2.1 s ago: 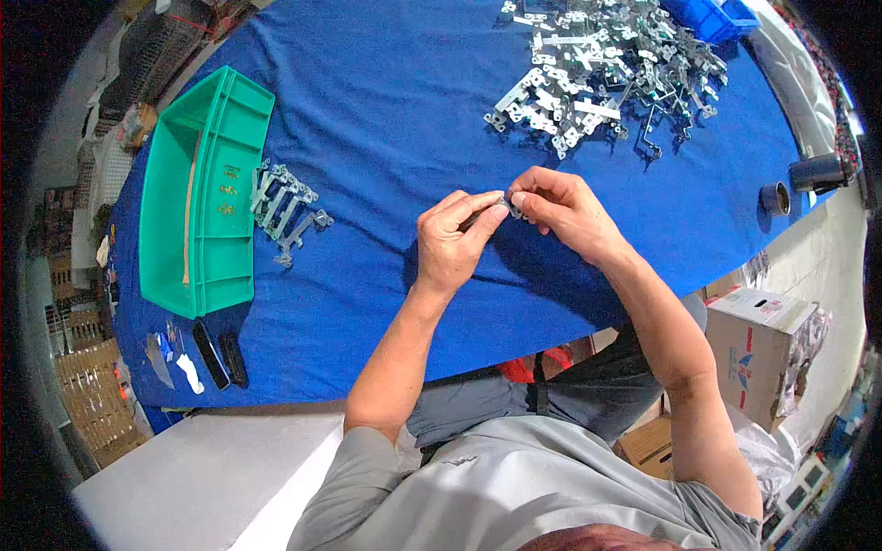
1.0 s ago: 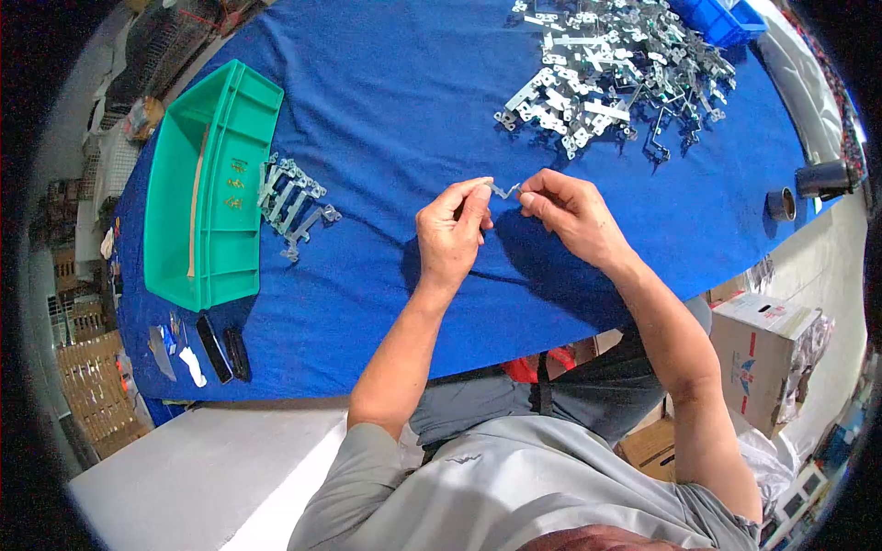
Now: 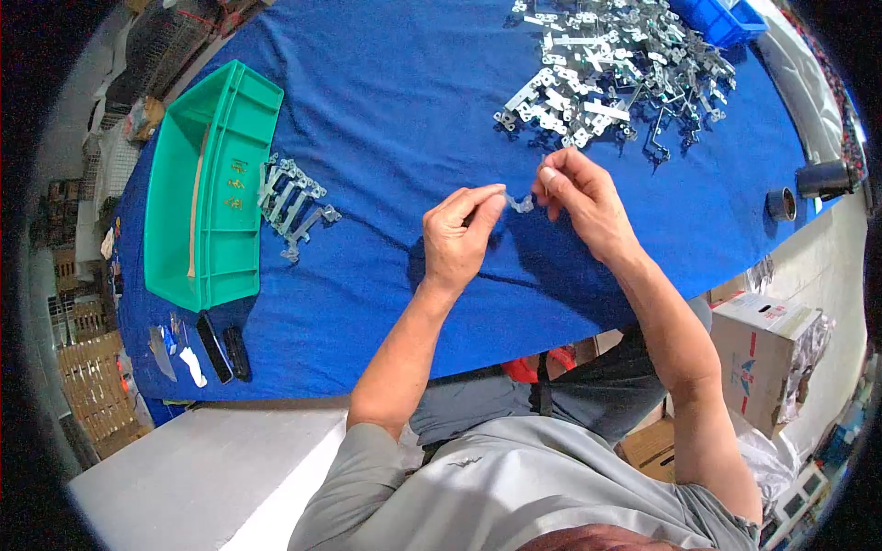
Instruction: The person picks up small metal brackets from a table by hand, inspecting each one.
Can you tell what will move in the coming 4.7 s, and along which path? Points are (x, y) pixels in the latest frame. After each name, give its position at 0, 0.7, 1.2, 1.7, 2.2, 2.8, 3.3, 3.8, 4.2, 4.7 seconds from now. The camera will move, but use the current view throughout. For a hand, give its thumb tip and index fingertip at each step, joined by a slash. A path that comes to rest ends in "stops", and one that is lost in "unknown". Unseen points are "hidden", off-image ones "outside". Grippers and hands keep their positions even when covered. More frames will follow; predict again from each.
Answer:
small bent metal bracket: (515, 204) (497, 187) (509, 196) (520, 206) (496, 188) (497, 190) (516, 199) (508, 194) (500, 187) (503, 189)
thin metal pin: (543, 164) (518, 190) (521, 195) (521, 195) (517, 191) (518, 192) (525, 188) (538, 173) (518, 197) hidden
left hand: (499, 199)/(501, 190) (478, 187)/(488, 181) (492, 195)/(495, 181) (507, 206)/(506, 189) (478, 185)/(486, 179) (480, 185)/(486, 179) (501, 200)/(497, 185) (494, 197)/(494, 183) (483, 190)/(482, 179) (492, 191)/(486, 181)
right hand: (546, 166)/(540, 169) (525, 198)/(522, 200) (531, 197)/(527, 196) (526, 194)/(519, 197) (524, 198)/(521, 202) (524, 198)/(523, 201) (531, 187)/(520, 190) (539, 175)/(533, 180) (520, 200)/(518, 206) (524, 201)/(525, 200)

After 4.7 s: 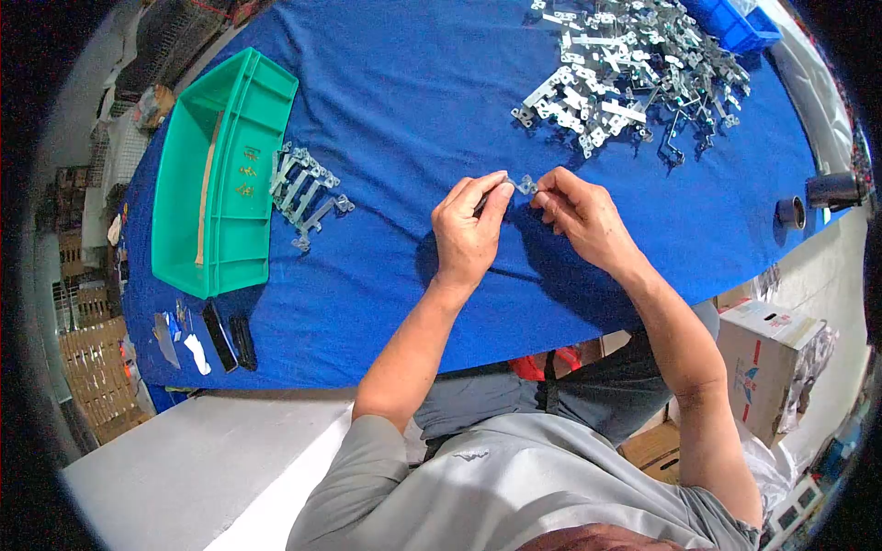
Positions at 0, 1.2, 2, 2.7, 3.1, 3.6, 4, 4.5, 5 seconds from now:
right hand: (540, 198)/(541, 196) (538, 196)/(532, 200) (541, 196)/(540, 188) (539, 191)/(536, 197) (542, 196)/(544, 189) (548, 182)/(549, 173) (540, 192)/(534, 196) (539, 192)/(541, 180) (542, 193)/(543, 185)

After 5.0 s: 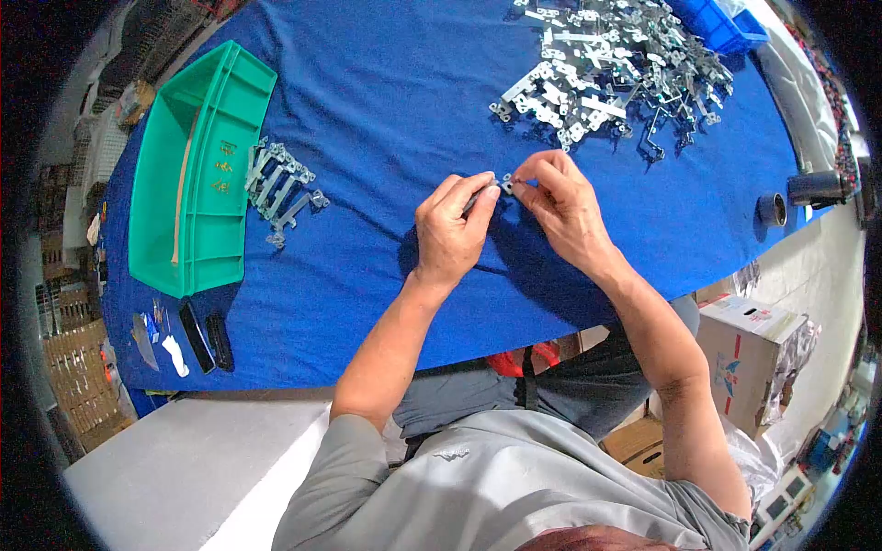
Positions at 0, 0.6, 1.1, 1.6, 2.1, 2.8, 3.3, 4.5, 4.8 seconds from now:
small bent metal bracket: (502, 183) (492, 175) (496, 180) (487, 192) (305, 205) hidden hidden hidden hidden
small bunch of metal brackets: (284, 190) (284, 190) (284, 190) (284, 190) (284, 190) (298, 178) (150, 135) hidden hidden
left hand: (493, 190)/(490, 174) (478, 181)/(475, 168) (488, 185)/(484, 177) (481, 197)/(483, 178) (293, 224)/(290, 192) (296, 199)/(282, 157) (154, 151)/(131, 118) (567, 101)/(572, 82) (604, 112)/(613, 105)
right hand: (519, 188)/(520, 180) (514, 196)/(510, 198) (514, 195)/(517, 184) (531, 170)/(529, 173) (517, 183)/(517, 185) (515, 189)/(516, 192) (516, 187)/(517, 188) (500, 237)/(501, 225) (498, 248)/(495, 229)

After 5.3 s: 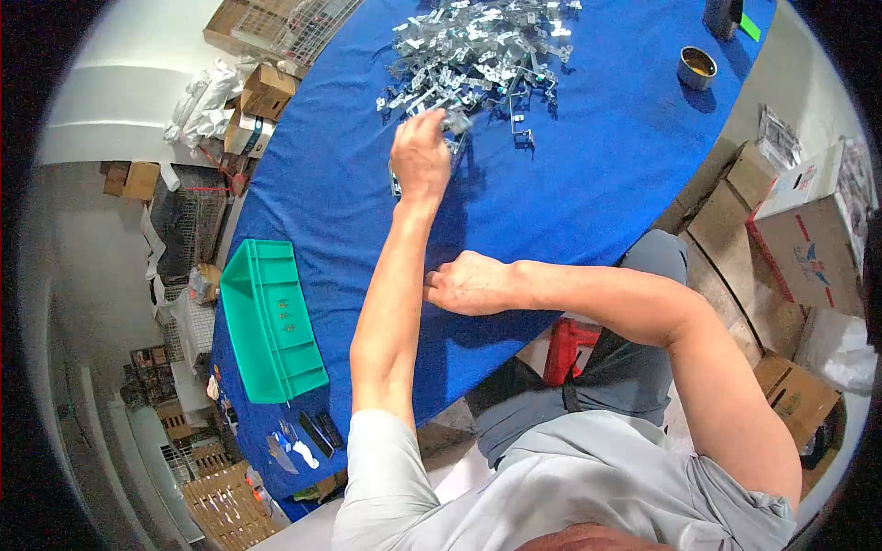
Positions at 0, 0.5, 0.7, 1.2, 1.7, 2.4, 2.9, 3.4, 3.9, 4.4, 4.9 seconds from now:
small bent metal bracket: (453, 124) (400, 125) (421, 138) (422, 136) (380, 163) (412, 254) (416, 256) (421, 259) (421, 261) (427, 263) (421, 260)
thin metal pin: hidden hidden hidden hidden hidden (426, 256) (428, 257) (431, 251) (432, 253) (431, 252) (428, 232)
left hand: (439, 125)/(442, 111) (404, 128)/(399, 111) (426, 144)/(423, 127) (428, 146)/(416, 130) (380, 163)/(373, 148) (402, 261)/(409, 251) (403, 262)/(410, 252) (408, 264)/(411, 252) stops
right hand: (446, 300)/(446, 292) (446, 300)/(444, 292) (447, 300)/(445, 291) (447, 298)/(446, 290) (450, 295)/(443, 287) (428, 258)/(430, 254) (427, 260)/(432, 256) (432, 258)/(440, 254) (432, 257)/(441, 256) (430, 251)/(430, 253) (426, 235)/(429, 237)

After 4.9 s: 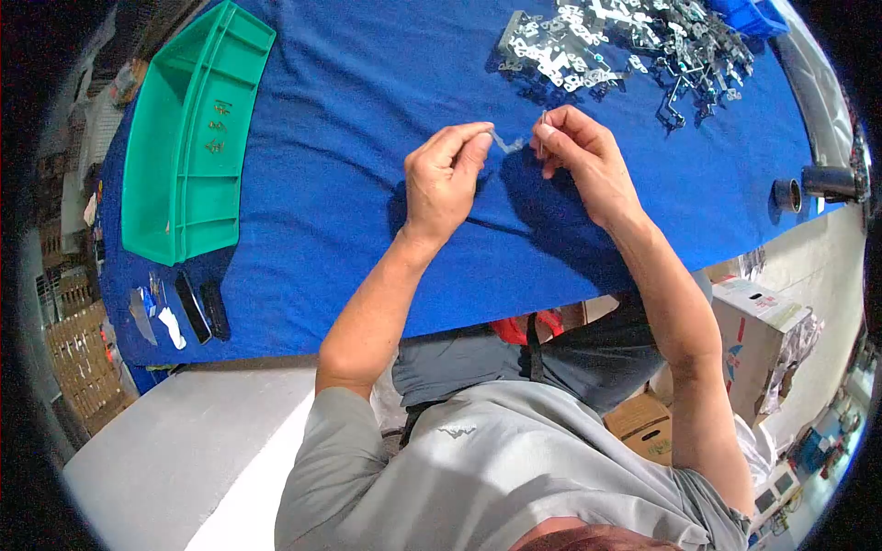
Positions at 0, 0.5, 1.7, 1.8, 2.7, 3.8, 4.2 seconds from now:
thin metal pin: (544, 121) (517, 140) (534, 126) (522, 139) (525, 143) (516, 146) (524, 145)
right hand: (543, 123)/(534, 126) (523, 151)/(518, 150) (536, 136)/(531, 142) (526, 145)/(521, 153) (531, 149)/(523, 141) (522, 154)/(517, 152) (528, 153)/(524, 147)

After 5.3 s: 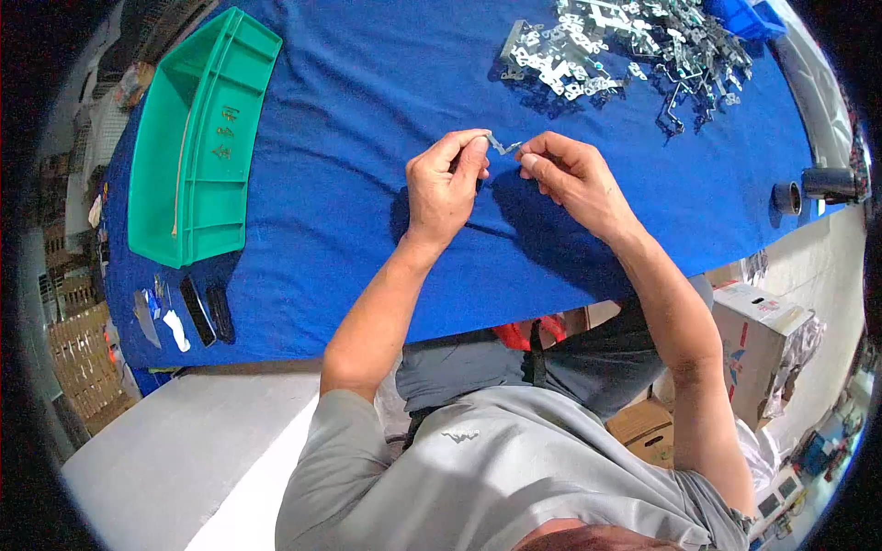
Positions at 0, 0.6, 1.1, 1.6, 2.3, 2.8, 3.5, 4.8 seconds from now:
small bent metal bracket: (500, 147) (522, 163) (501, 145) (501, 145) (529, 169) (499, 143) (517, 156) (505, 145)
thin metal pin: (518, 152) (527, 151) (526, 145) (520, 154) (533, 135) (518, 152) (528, 153) (522, 158)
left hand: (481, 142)/(488, 134) (503, 158)/(504, 141) (482, 141)/(488, 136) (482, 141)/(488, 135) (511, 164)/(509, 150) (477, 139)/(485, 135) (498, 152)/(497, 137) (485, 145)/(484, 134)
right hand: (525, 160)/(520, 163) (530, 153)/(516, 148) (532, 153)/(526, 155) (526, 162)/(523, 160) (535, 145)/(527, 149) (525, 162)/(518, 163) (533, 161)/(531, 157) (525, 165)/(522, 167)

